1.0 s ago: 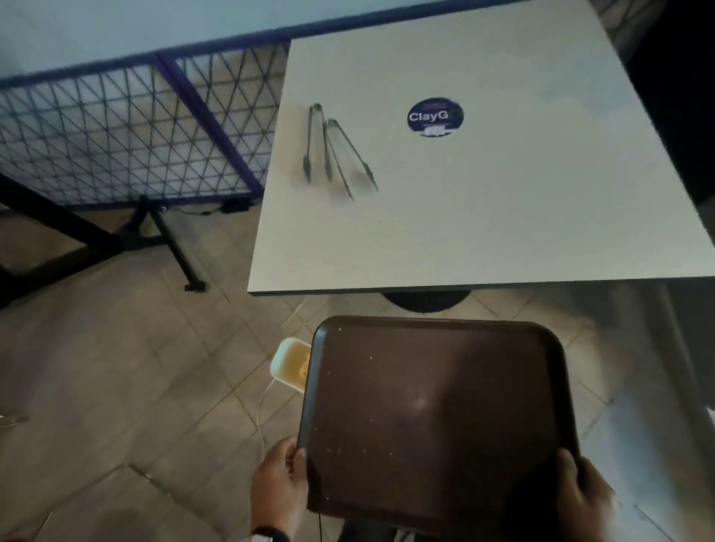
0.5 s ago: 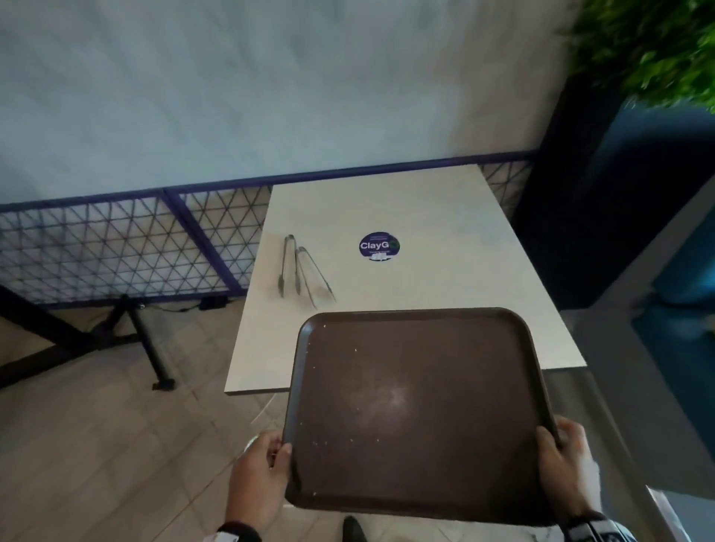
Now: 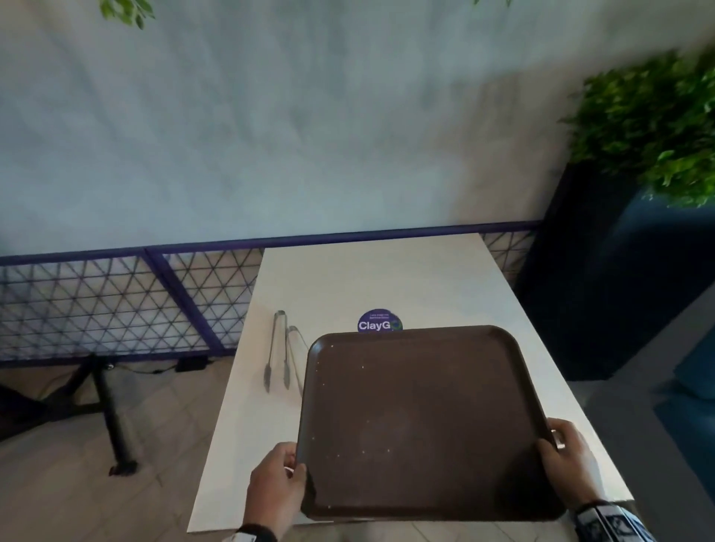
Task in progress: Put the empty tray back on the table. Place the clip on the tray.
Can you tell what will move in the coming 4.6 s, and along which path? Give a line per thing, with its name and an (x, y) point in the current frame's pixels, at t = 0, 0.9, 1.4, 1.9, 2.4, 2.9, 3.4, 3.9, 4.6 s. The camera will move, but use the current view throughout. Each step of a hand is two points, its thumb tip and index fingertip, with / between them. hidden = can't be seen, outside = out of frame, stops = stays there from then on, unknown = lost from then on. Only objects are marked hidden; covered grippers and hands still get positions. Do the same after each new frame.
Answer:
brown plastic tray: (422, 422) (412, 327) (409, 327) stops
metal tongs, narrow opening: (277, 351) (277, 351) (277, 351) (277, 351) (279, 350) (283, 333) (371, 324) (377, 327) (381, 327)
metal tongs, wide opening: (297, 358) (297, 358) (297, 358) (297, 358) (304, 367) (322, 348) (412, 324) (419, 328) (416, 327)
left hand: (302, 469)/(305, 456) (331, 350)/(329, 351) (335, 345)/(327, 346) (272, 351)/(270, 357) (268, 371)/(268, 364) (276, 359)/(274, 350) (362, 342)/(360, 333) (372, 346)/(366, 337) (376, 345)/(370, 331)
right hand: (540, 447)/(539, 431) (484, 330)/(485, 326) (476, 330)/(480, 327) (346, 334)/(346, 336) (314, 367)/(316, 360) (335, 349)/(333, 345) (427, 327)/(424, 323) (436, 331)/(436, 326) (433, 328)/(431, 323)

